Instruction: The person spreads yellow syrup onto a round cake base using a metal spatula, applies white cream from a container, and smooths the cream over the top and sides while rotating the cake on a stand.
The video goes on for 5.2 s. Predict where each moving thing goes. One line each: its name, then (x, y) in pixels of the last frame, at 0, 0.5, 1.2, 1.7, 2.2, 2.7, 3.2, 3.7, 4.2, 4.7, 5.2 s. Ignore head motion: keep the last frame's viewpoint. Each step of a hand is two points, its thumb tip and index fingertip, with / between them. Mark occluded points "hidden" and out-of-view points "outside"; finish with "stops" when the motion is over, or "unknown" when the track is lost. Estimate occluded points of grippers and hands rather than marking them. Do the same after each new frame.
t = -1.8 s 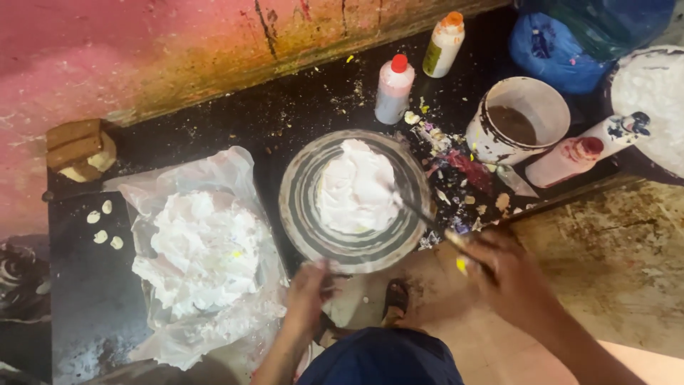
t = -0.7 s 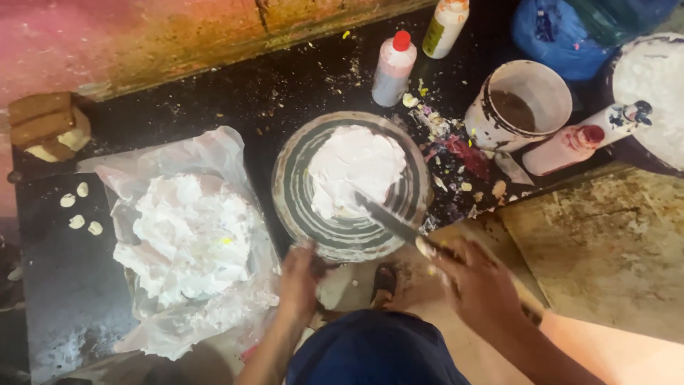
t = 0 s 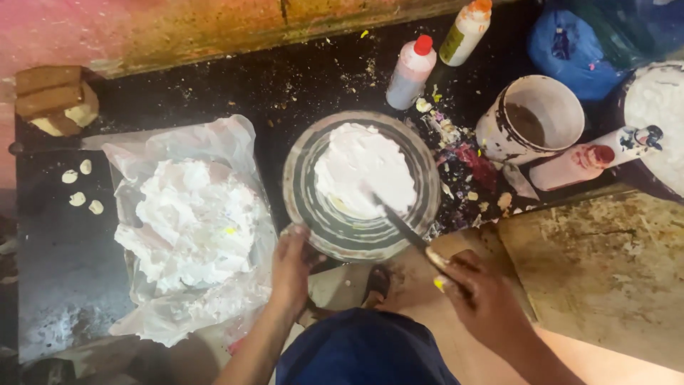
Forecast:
long metal spatula with black handle: (430, 255) (423, 257) (410, 261) (407, 257) (367, 213) (261, 269) (425, 173) (435, 160) (438, 113) (356, 121) (378, 113)
round metal cake turntable: (360, 187) (354, 190) (358, 191) (359, 187) (350, 182) (378, 163) (365, 179) (351, 180) (335, 186) (340, 188) (341, 184)
round cake with white cream: (363, 171) (355, 180) (364, 178) (364, 174) (358, 161) (396, 140) (382, 156) (370, 159) (351, 161) stops
left hand: (298, 231)/(307, 227) (329, 260)/(339, 262) (309, 238)/(317, 235) (349, 261)/(357, 268) (332, 244)/(337, 241) (376, 225)/(379, 220) (340, 221)/(349, 217) (351, 235)/(360, 237) (340, 237)/(349, 234) (347, 235)/(355, 231) (353, 238)/(357, 232)
right hand: (452, 282)/(445, 261) (435, 286)/(430, 264) (426, 290)/(417, 263) (428, 286)/(414, 257) (404, 228)/(371, 210) (259, 267)/(244, 261) (440, 191)/(413, 171) (461, 183)/(457, 177) (473, 129)/(437, 122) (364, 137)/(334, 148) (379, 120)/(351, 134)

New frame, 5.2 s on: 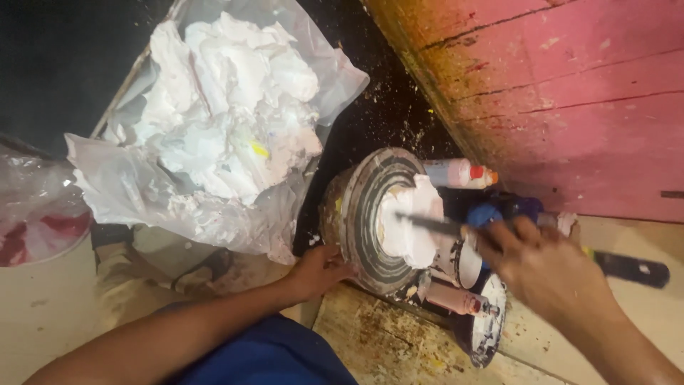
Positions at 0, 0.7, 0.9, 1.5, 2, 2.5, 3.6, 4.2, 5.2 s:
long metal spatula with black handle: (518, 244) (505, 233) (506, 263) (507, 243) (492, 182) (298, 197) (429, 277) (502, 239) (508, 244)
round metal cake turntable: (379, 221) (379, 221) (381, 221) (383, 225) (374, 212) (399, 206) (390, 226) (379, 221) (384, 218)
round cake with white cream: (410, 222) (410, 221) (410, 221) (410, 227) (405, 209) (423, 220) (413, 227) (406, 223) (414, 222)
left hand: (352, 266)/(348, 260) (354, 268)/(350, 265) (353, 260)/(347, 257) (351, 224)/(342, 238) (343, 221)/(343, 223) (350, 254)/(353, 254) (343, 245)/(346, 246) (346, 245)/(347, 247) (362, 257)/(354, 251)
right hand: (515, 248)/(473, 226) (499, 242)/(461, 217) (496, 268)/(457, 241) (497, 255)/(459, 229) (488, 205)/(461, 176) (291, 183)/(283, 149) (436, 303)/(431, 286) (468, 283)/(456, 236) (500, 240)/(455, 223)

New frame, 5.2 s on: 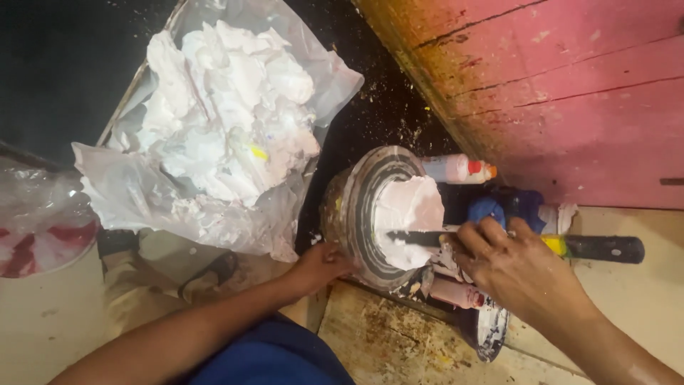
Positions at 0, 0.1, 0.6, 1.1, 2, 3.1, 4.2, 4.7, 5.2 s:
long metal spatula with black handle: (502, 243) (501, 225) (500, 243) (503, 231) (501, 222) (499, 232) (497, 221) (500, 243) (500, 251)
left hand: (356, 259)/(349, 253) (355, 255)/(348, 255) (349, 246)/(347, 250) (345, 245)/(337, 233) (345, 247)/(341, 232) (342, 247)/(342, 232) (336, 219)/(334, 201) (341, 236)/(339, 221) (338, 220)/(335, 199)
right hand: (495, 239)/(449, 223) (489, 239)/(455, 216) (485, 253)/(452, 226) (492, 244)/(453, 222) (491, 231)/(455, 209) (485, 242)/(445, 216) (485, 226)/(451, 207) (485, 252)/(454, 229) (480, 255)/(455, 240)

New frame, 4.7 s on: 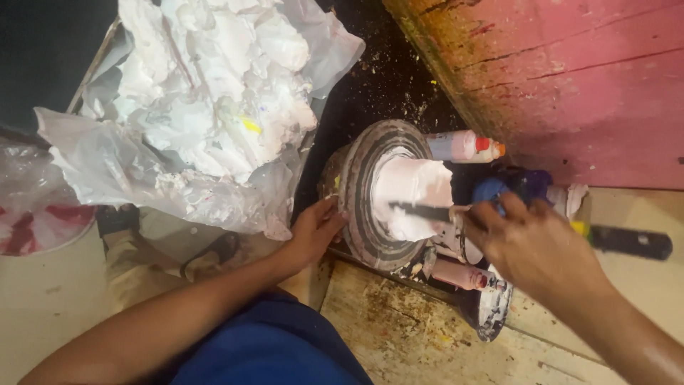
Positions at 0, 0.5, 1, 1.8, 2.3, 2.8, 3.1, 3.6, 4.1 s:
long metal spatula with black handle: (513, 225) (512, 233) (517, 206) (516, 212) (523, 191) (519, 181) (513, 224) (518, 244) (519, 241)
left hand: (346, 215)/(344, 200) (343, 198)/(340, 177) (349, 225)/(349, 213) (350, 223)/(343, 209) (355, 235)/(354, 223) (362, 261)/(360, 248) (341, 193)/(336, 171) (348, 214)/(350, 202) (334, 169)/(325, 158)
right hand: (497, 233)/(464, 209) (490, 236)/(465, 220) (504, 215)/(463, 194) (498, 221)/(458, 196) (503, 197)/(468, 179) (500, 186)/(469, 172) (493, 235)/(461, 211) (501, 250)/(468, 227) (485, 261)/(469, 229)

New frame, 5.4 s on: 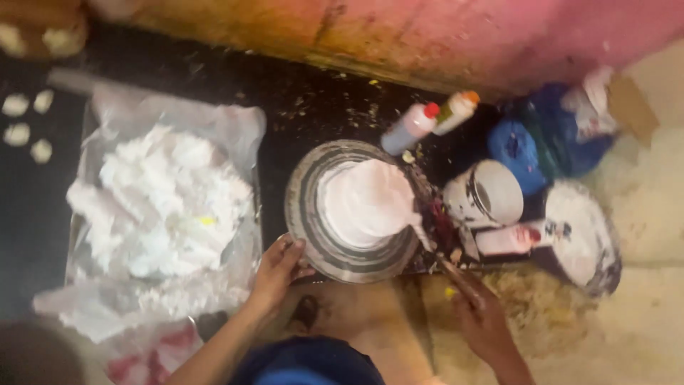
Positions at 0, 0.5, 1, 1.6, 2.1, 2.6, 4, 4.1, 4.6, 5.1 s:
long metal spatula with black handle: (451, 272) (409, 275) (391, 277) (427, 282) (426, 281) (399, 281) (399, 280) (423, 267) (440, 274) (270, 214)
round cake with white cream: (367, 202) (380, 205) (367, 201) (363, 206) (370, 210) (358, 205) (373, 208) (371, 211) (370, 212) (380, 207)
left hand: (299, 242)/(307, 240) (309, 257)/(310, 262) (291, 244)/(291, 255) (266, 232)/(279, 237) (274, 226)/(283, 228) (275, 262)/(276, 280) (286, 242)/(288, 240) (288, 246)/(287, 243) (283, 251)/(277, 242) (249, 323)/(249, 347)
right hand: (456, 298)/(455, 274) (415, 301)/(411, 278) (394, 301)/(379, 270) (425, 299)/(420, 273) (422, 298)/(418, 271) (408, 317)/(402, 287) (398, 297)/(400, 288) (426, 290)/(418, 265) (434, 288)/(433, 266) (276, 231)/(266, 226)

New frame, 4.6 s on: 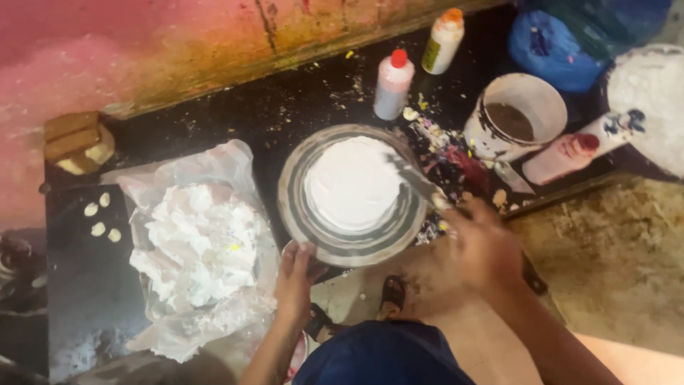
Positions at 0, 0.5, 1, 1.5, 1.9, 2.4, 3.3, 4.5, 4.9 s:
long metal spatula with black handle: (454, 212) (262, 228) (183, 329) (346, 168) (392, 116) (362, 119) (377, 114) stops
round metal cake turntable: (353, 196) (335, 192) (335, 192) (335, 192) (325, 182) (324, 182) (320, 180) (316, 181) (309, 187)
round cake with white cream: (353, 183) (325, 185) (325, 185) (325, 185) (320, 170) (318, 168) (314, 168) (309, 168) (301, 179)
left hand: (302, 249)/(302, 241) (287, 320)/(299, 338) outside (331, 256)/(347, 253) (352, 223)/(366, 223) (362, 217)/(383, 211) (345, 206)/(371, 215) (336, 204)/(348, 198) (310, 205)/(321, 192)
right hand: (453, 229)/(443, 206) (266, 241)/(261, 239) (204, 228)/(199, 218) (369, 213)/(364, 210) (433, 124)/(398, 123) (386, 145)/(343, 138) (400, 131)/(369, 126) (398, 130)/(367, 125) (400, 130)/(361, 132)

